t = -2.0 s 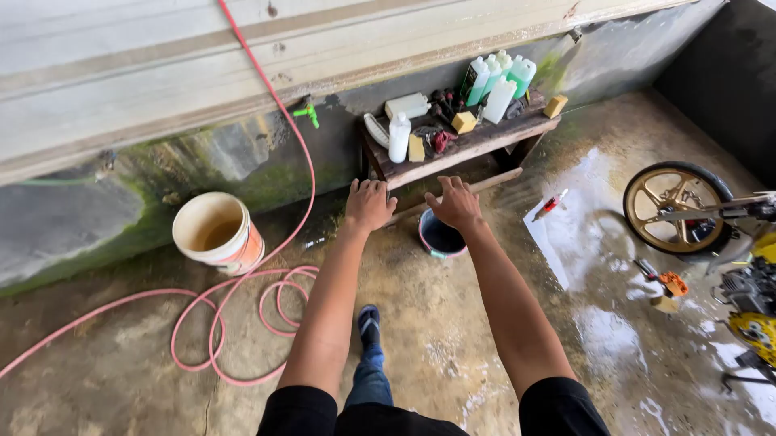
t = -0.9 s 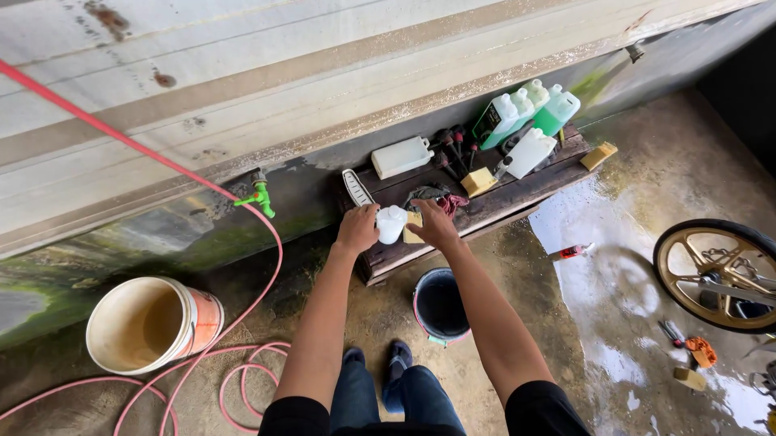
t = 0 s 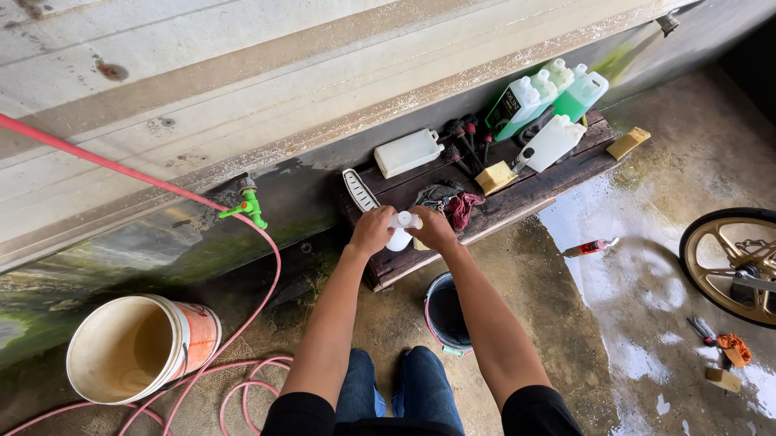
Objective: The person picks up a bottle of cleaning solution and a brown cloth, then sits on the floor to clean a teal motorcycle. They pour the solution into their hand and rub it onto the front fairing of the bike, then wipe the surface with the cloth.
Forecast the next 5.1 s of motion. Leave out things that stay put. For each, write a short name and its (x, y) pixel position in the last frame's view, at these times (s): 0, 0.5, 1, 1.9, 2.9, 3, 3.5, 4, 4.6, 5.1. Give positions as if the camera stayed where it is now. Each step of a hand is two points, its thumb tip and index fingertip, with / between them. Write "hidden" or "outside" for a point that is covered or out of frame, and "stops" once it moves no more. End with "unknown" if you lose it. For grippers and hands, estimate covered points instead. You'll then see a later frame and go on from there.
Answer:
white plastic bottle: (399, 233) (379, 242) (274, 293) outside outside outside outside outside outside outside
left hand: (390, 230)/(393, 215) (368, 238)/(370, 220) (248, 305)/(238, 284) outside unknown
right hand: (407, 231)/(408, 214) (389, 237)/(386, 221) (267, 297)/(257, 277) outside unknown

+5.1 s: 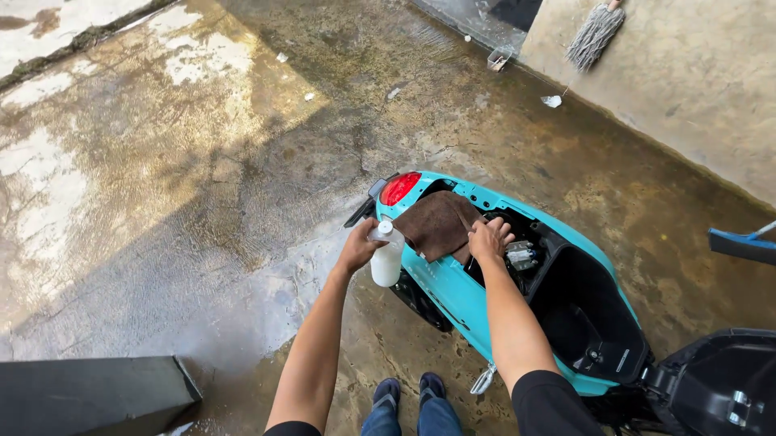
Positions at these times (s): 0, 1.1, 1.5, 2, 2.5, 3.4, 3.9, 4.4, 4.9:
white plastic bottle: (387, 256) (445, 272) (537, 348) outside outside outside outside outside outside
brown cloth: (436, 225) (502, 255) (619, 346) outside outside outside outside outside outside
left hand: (390, 244)/(383, 232) (456, 260)/(453, 244) (556, 339)/(557, 320) outside outside outside outside outside outside
right hand: (469, 232)/(475, 227) (495, 258)/(496, 244) (588, 330)/(593, 311) outside outside outside outside outside outside

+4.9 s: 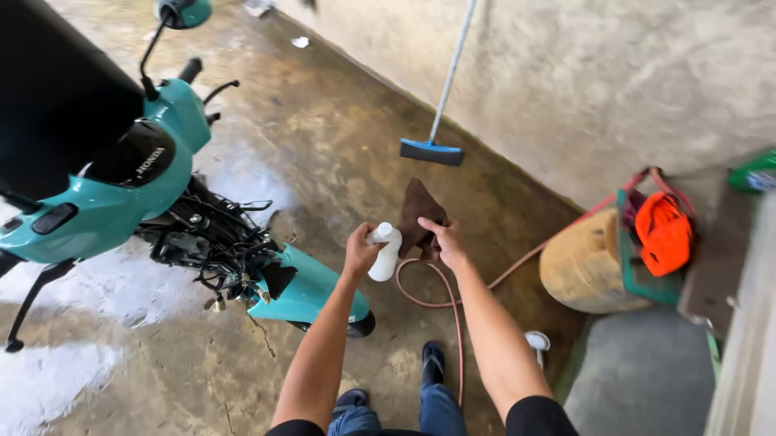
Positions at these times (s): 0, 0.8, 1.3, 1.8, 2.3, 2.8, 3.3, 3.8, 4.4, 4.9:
white plastic bottle: (384, 253) (346, 236) (339, 239) (349, 251) (351, 255) (354, 259) stops
brown cloth: (421, 218) (350, 180) (333, 205) (347, 233) (348, 234) (350, 235) (360, 232) (404, 229) (442, 243) (430, 251)
left hand: (388, 244)/(379, 233) (347, 220)/(334, 220) (336, 231)/(328, 231) (352, 246)/(345, 249) (355, 252)/(347, 253) (360, 256)/(349, 254) (351, 249)/(338, 249) (382, 229)/(383, 226) (419, 240)/(421, 237) (409, 250)/(404, 246)
right hand: (415, 220)/(424, 219) (345, 210)/(347, 199) (334, 221)/(337, 214) (346, 239)/(346, 232) (348, 240)/(348, 233) (350, 238)/(351, 232) (358, 232)/(359, 225) (418, 216)/(408, 215) (452, 238)/(448, 235) (432, 245)/(432, 242)

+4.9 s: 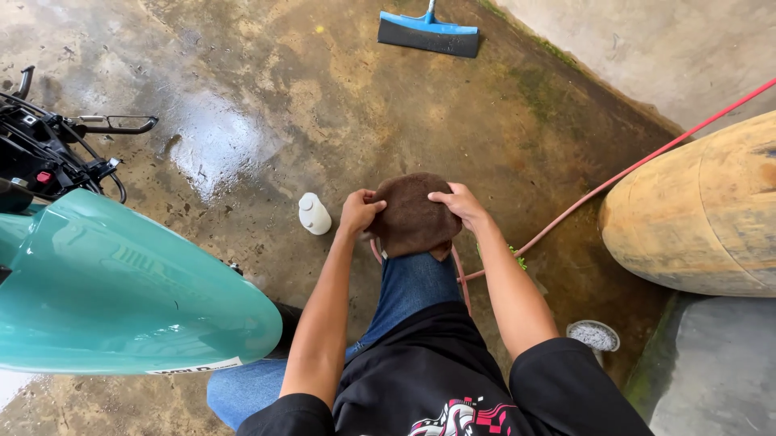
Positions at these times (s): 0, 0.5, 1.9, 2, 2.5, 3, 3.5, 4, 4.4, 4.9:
white plastic bottle: (314, 214) (314, 214) (325, 220) (324, 222) (327, 268) (307, 302) (290, 334) (306, 328) (304, 366) outside
brown cloth: (413, 216) (406, 214) (388, 204) stops
left hand: (386, 204)/(377, 196) (401, 203)/(392, 180) (326, 227)/(296, 217) (328, 224)/(298, 216) (302, 299)/(259, 280) (292, 331)/(242, 320) (294, 336)/(249, 341) (275, 324)/(278, 325) (271, 356)/(278, 361) outside
right hand: (428, 196)/(428, 190) (402, 191)/(405, 165) (319, 226)/(304, 212) (314, 227)/(297, 212) (267, 267)/(248, 267) (249, 327)/(226, 320) (218, 373)/(195, 367) (223, 317)/(196, 299) (224, 338)/(184, 323) outside/(61, 418)

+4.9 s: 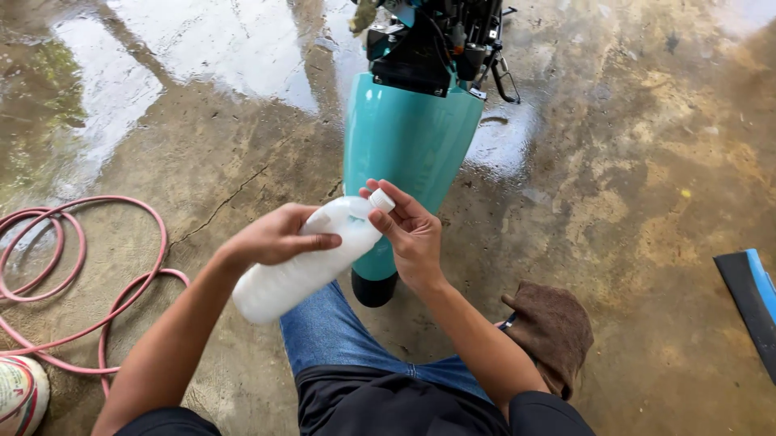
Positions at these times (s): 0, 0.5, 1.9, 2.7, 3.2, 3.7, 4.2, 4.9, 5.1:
white plastic bottle: (309, 257) (291, 248) (298, 202) (283, 249) (292, 248) stops
left hand: (337, 245)/(334, 245) (324, 232)/(316, 240) (315, 191)/(299, 184) (297, 242)/(283, 242) (307, 248)/(294, 244) (292, 208)/(276, 187) (360, 168)/(364, 132) (371, 181)/(362, 136) (377, 240)/(371, 195)
right hand: (370, 215)/(381, 181) (361, 205)/(373, 176) (363, 154)/(334, 145) (322, 220)/(307, 221) (328, 225)/(316, 222) (348, 197)/(311, 189) (359, 191)/(372, 143) (369, 221)/(379, 177) (403, 188)/(416, 148)

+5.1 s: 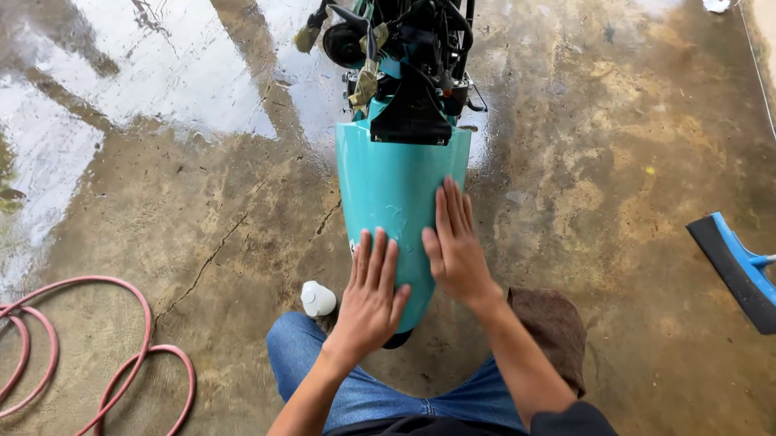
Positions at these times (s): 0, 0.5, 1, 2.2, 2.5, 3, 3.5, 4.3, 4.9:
left hand: (408, 285)/(396, 241) (397, 279)/(409, 243) (439, 173)/(419, 129) (416, 307)/(404, 263) (392, 158)/(392, 138) (361, 206)/(352, 180) (405, 311)/(395, 278) (397, 147)/(405, 141) (431, 313)/(437, 282)
right hand: (426, 228)/(435, 187) (430, 241)/(439, 200) (453, 182)/(469, 158) (418, 288)/(425, 250) (412, 170)/(433, 133) (359, 179)/(370, 139) (351, 254)/(353, 229) (410, 182)/(403, 149) (432, 251)/(445, 212)

